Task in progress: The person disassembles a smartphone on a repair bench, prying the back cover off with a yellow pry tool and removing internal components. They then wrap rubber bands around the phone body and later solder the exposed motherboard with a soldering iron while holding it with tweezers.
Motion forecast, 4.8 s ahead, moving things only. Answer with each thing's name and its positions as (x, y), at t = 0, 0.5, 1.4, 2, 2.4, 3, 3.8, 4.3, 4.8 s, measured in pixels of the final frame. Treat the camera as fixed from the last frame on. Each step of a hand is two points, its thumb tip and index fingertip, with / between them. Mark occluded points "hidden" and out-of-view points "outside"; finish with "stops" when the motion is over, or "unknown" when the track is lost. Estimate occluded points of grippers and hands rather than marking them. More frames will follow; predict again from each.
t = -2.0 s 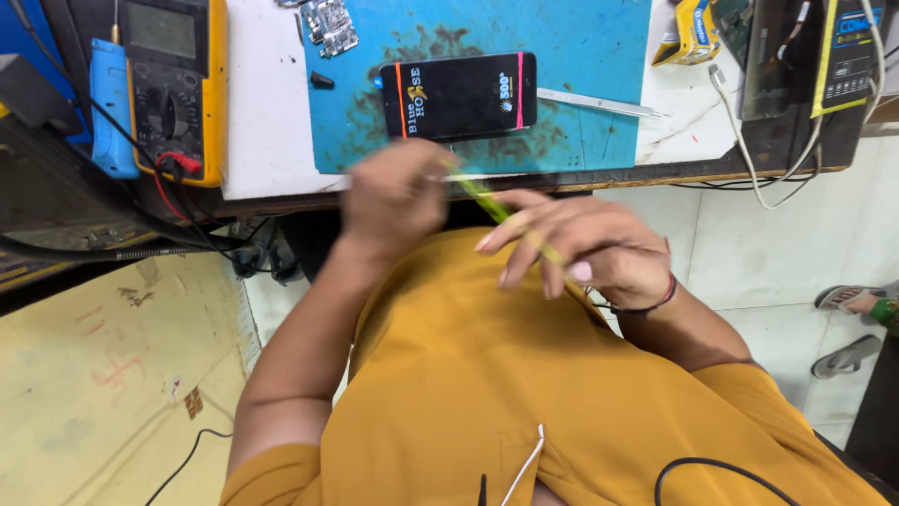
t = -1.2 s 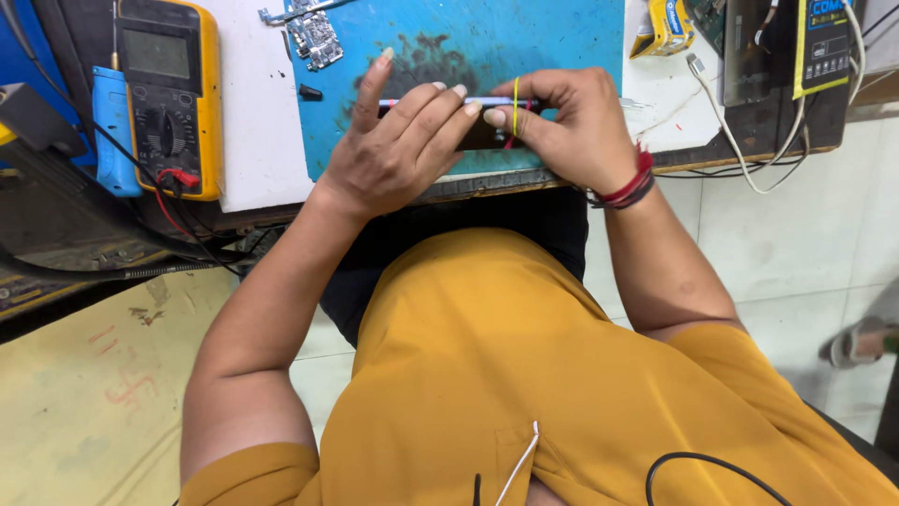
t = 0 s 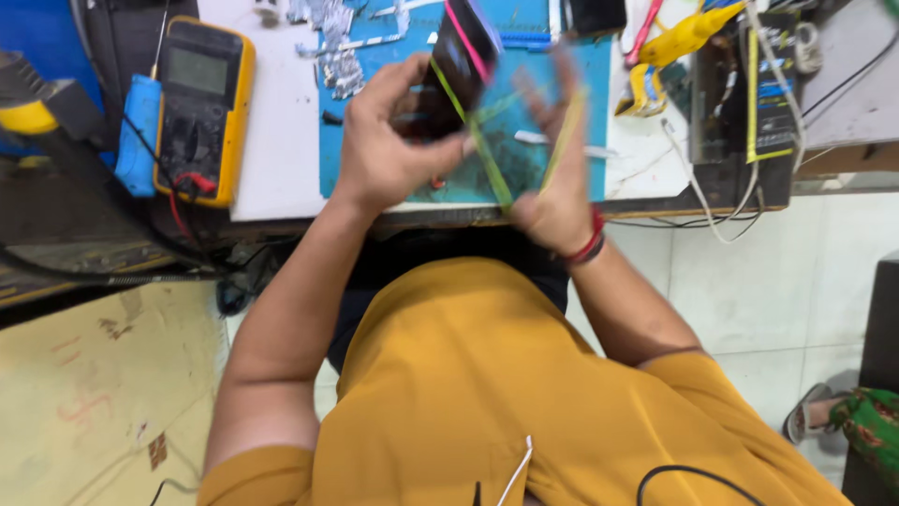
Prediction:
black smartphone: (452, 70) (468, 101) (484, 181) (482, 137) (484, 118) (486, 120) (476, 135) (453, 136) (453, 136)
yellow-green rubber band: (492, 155) (493, 137) (491, 175) (478, 137) (482, 123) (489, 124) (473, 133) (440, 135) (440, 135)
left hand: (461, 142)/(446, 74) (484, 169)/(446, 90) (455, 207)/(487, 141) (469, 190)/(450, 107) (484, 172)/(450, 101) (490, 182)/(453, 109) (477, 160)/(449, 107) (454, 185)/(451, 165) (409, 152)/(438, 142)
right hand: (510, 180)/(615, 69) (494, 161)/(538, 64) (516, 167)/(506, 156) (548, 131)/(548, 108) (493, 162)/(509, 159) (533, 124)/(538, 107) (499, 124)/(494, 102) unknown

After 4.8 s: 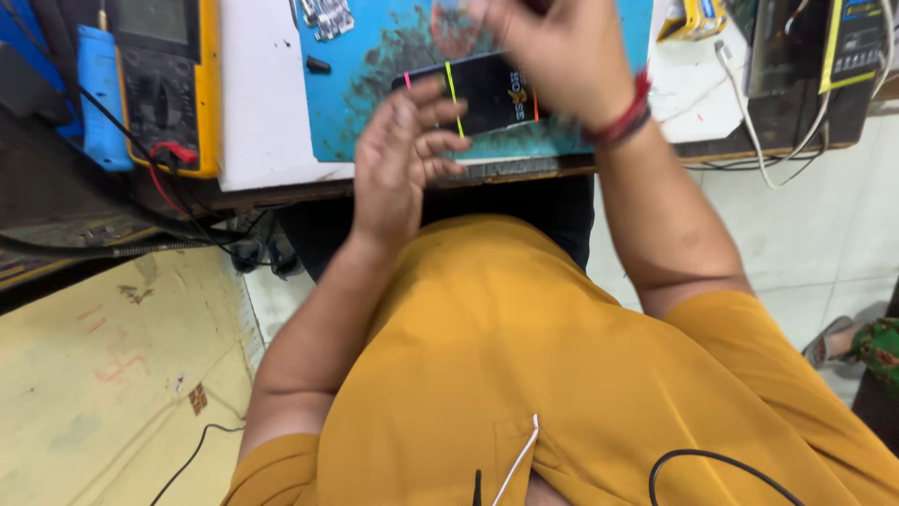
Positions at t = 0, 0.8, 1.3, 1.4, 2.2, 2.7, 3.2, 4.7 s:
black smartphone: (471, 96) (497, 96) (513, 144) (512, 145) (475, 67) (414, 16) (441, 49) (485, 98)
yellow-green rubber band: (455, 98) hidden hidden hidden (428, 107) (395, 54) (405, 101) (455, 135)
orange rubber band: (447, 28) (598, 135) (549, 131) (543, 144) (468, 102) (513, 94) (469, 96) (485, 95)
left hand: (408, 110)/(443, 94) (513, 151)/(497, 80) (480, 165)/(502, 109) (476, 157)/(500, 106) (464, 138)/(433, 34) (445, 74)/outside (467, 142)/(426, 30) (497, 154)/(485, 88)
right hand: (468, 48)/(473, 32) (554, 159)/(600, 75) (531, 148)/(555, 104) (524, 149)/(540, 127) (499, 170)/(497, 169) (593, 174)/outside (522, 49)/outside (500, 134)/(528, 110)

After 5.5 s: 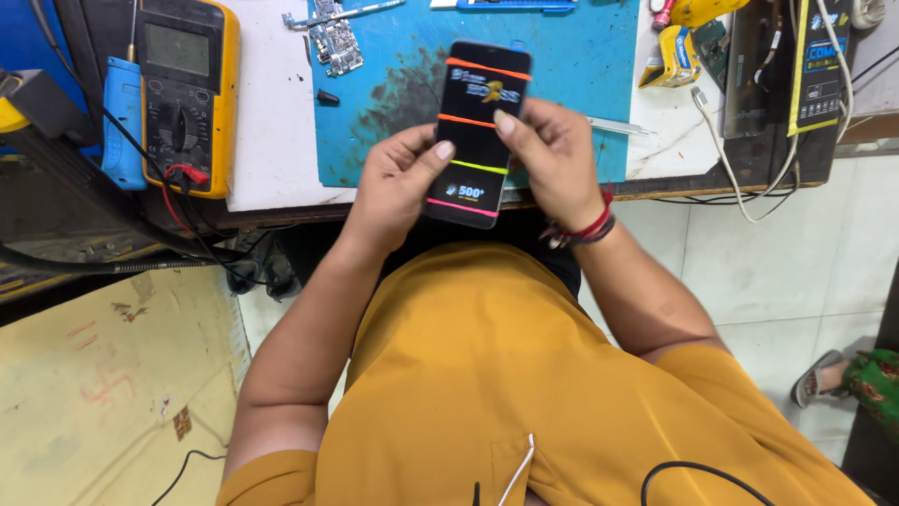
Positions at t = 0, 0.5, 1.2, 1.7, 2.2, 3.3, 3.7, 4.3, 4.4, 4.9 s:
black smartphone: (478, 134) (448, 101) (448, 101) (448, 101) (442, 100) (486, 169) (495, 166) (478, 135) (417, 70) (418, 20)
yellow-green rubber band: (478, 166) (460, 127) (460, 127) (460, 127) (448, 123) (476, 204) (492, 193) (481, 160) (421, 87) (422, 36)
orange rubber band: (468, 121) (444, 94) (444, 94) (444, 94) (438, 86) (483, 176) (481, 154) (479, 113) (393, 33) (395, 10)
orange rubber band: hidden hidden (485, 193) (545, 166) (510, 162) (529, 142) (511, 150) (484, 163) (449, 121) (530, 107)
left hand: (455, 146)/(461, 118) (422, 167)/(410, 132) (463, 175)/(454, 173) (492, 192)/(483, 170) (431, 156)/(412, 120) (467, 217)/(457, 166) (498, 205)/(499, 117) (506, 202)/(463, 37) (470, 144)/outside (498, 93)/outside

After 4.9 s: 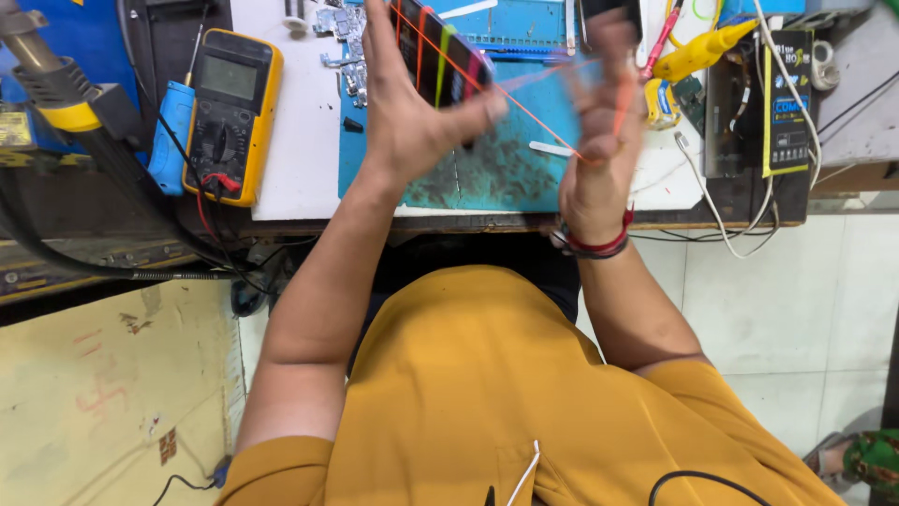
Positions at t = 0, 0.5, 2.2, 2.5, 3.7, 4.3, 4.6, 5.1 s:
black smartphone: (438, 53) (488, 196) (444, 122) (444, 122) (470, 138) (499, 167) (489, 176) (494, 181)
yellow-green rubber band: (441, 66) (491, 213) (443, 112) (443, 112) (469, 108) (501, 158) (480, 167) (487, 168)
orange rubber band: (420, 45) hidden (450, 143) (450, 143) (472, 140) (493, 193) (492, 202) (496, 204)
orange rubber band: (527, 112) (488, 201) (428, 121) (428, 121) hidden hidden hidden (472, 234)
orange rubber band: hidden hidden hidden (464, 198) (561, 188) (510, 158) (515, 161) (520, 165)
left hand: (502, 115)/outside (482, 250)/(532, 137) (433, 192)/(417, 154) (453, 189)/(452, 179) (479, 203)/(452, 50) (498, 248)/(484, 94) (505, 272)/(465, 99) (516, 274)/(483, 104)
right hand: (610, 159)/(590, 65) (487, 174)/(489, 112) unknown

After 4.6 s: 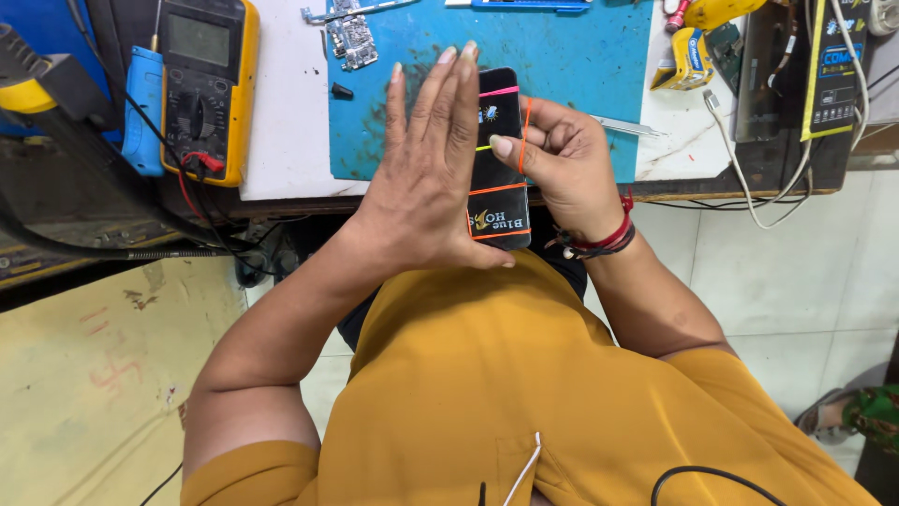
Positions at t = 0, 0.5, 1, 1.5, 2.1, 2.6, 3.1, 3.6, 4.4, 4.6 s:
black smartphone: (494, 159) (500, 165) (501, 168) (499, 167) (506, 168) outside (529, 164) (488, 121) (467, 133) (467, 137)
yellow-green rubber band: (483, 148) (492, 149) (490, 154) (503, 152) (519, 150) outside (550, 143) (486, 101) (439, 136) (439, 140)
orange rubber band: (497, 188) (502, 190) (503, 194) (497, 191) (501, 187) outside (520, 183) (490, 145) (479, 134) (480, 138)
orange rubber band: hidden (475, 223) (473, 228) hidden hidden hidden hidden hidden (473, 161) (471, 166)
orange rubber band: (524, 138) (530, 142) (527, 145) (526, 143) (515, 168) (607, 142) (553, 118) (487, 129) (476, 116) (474, 121)
left hand: (512, 261)/(466, 68) (525, 266)/(486, 75) (519, 272)/(479, 76) (498, 260)/(499, 71) (502, 231)/(525, 84) (504, 58)/outside (508, 229)/(564, 55) (512, 211)/(457, 31) (417, 117)/(429, 113) (417, 118)/(427, 114)
right hand: (500, 143)/(490, 102) (507, 145)/(496, 107) (506, 150)/(495, 112) (502, 156)/(500, 103) (499, 203)/(480, 127) (697, 222)/(680, 197) (527, 171)/(553, 78) (520, 164)/(511, 137) (563, 134)/(570, 111) (559, 140)/(570, 118)

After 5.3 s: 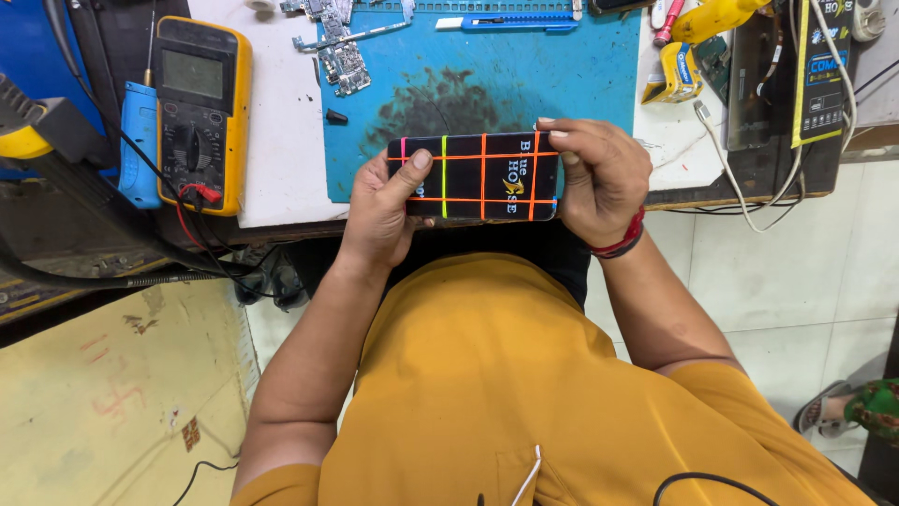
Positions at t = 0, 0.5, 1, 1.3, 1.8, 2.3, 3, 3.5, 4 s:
black smartphone: (471, 177) (497, 147) (454, 182) (444, 170) (439, 175) (438, 189) (513, 164) hidden hidden
yellow-green rubber band: (444, 177) (476, 181) (464, 216) (455, 204) (441, 211) (443, 223) (529, 197) hidden hidden
orange rubber band: (483, 177) (497, 147) (454, 179) (445, 167) (439, 172) (437, 184) (514, 155) hidden hidden
orange rubber band: (471, 200) (515, 160) (474, 178) (467, 165) (464, 166) (460, 189) hidden hidden hidden
orange rubber band: (471, 156) (482, 135) (434, 185) (427, 175) (422, 179) (419, 195) hidden hidden hidden
left hand: (423, 151)/(436, 149) (453, 183)/(464, 176) (381, 137)/(494, 173) (366, 135)/(487, 156) (368, 131)/(467, 142) (356, 148)/(481, 176) (420, 172)/(525, 151) (518, 271)/(535, 226) (346, 61)/(314, 4)
right hand: (561, 138)/(557, 128) (554, 109)/(539, 97) (537, 128)/(525, 119) (539, 172)/(525, 156) (474, 292)/(461, 217) (535, 231)/(512, 153) (569, 237)/(560, 217) unknown

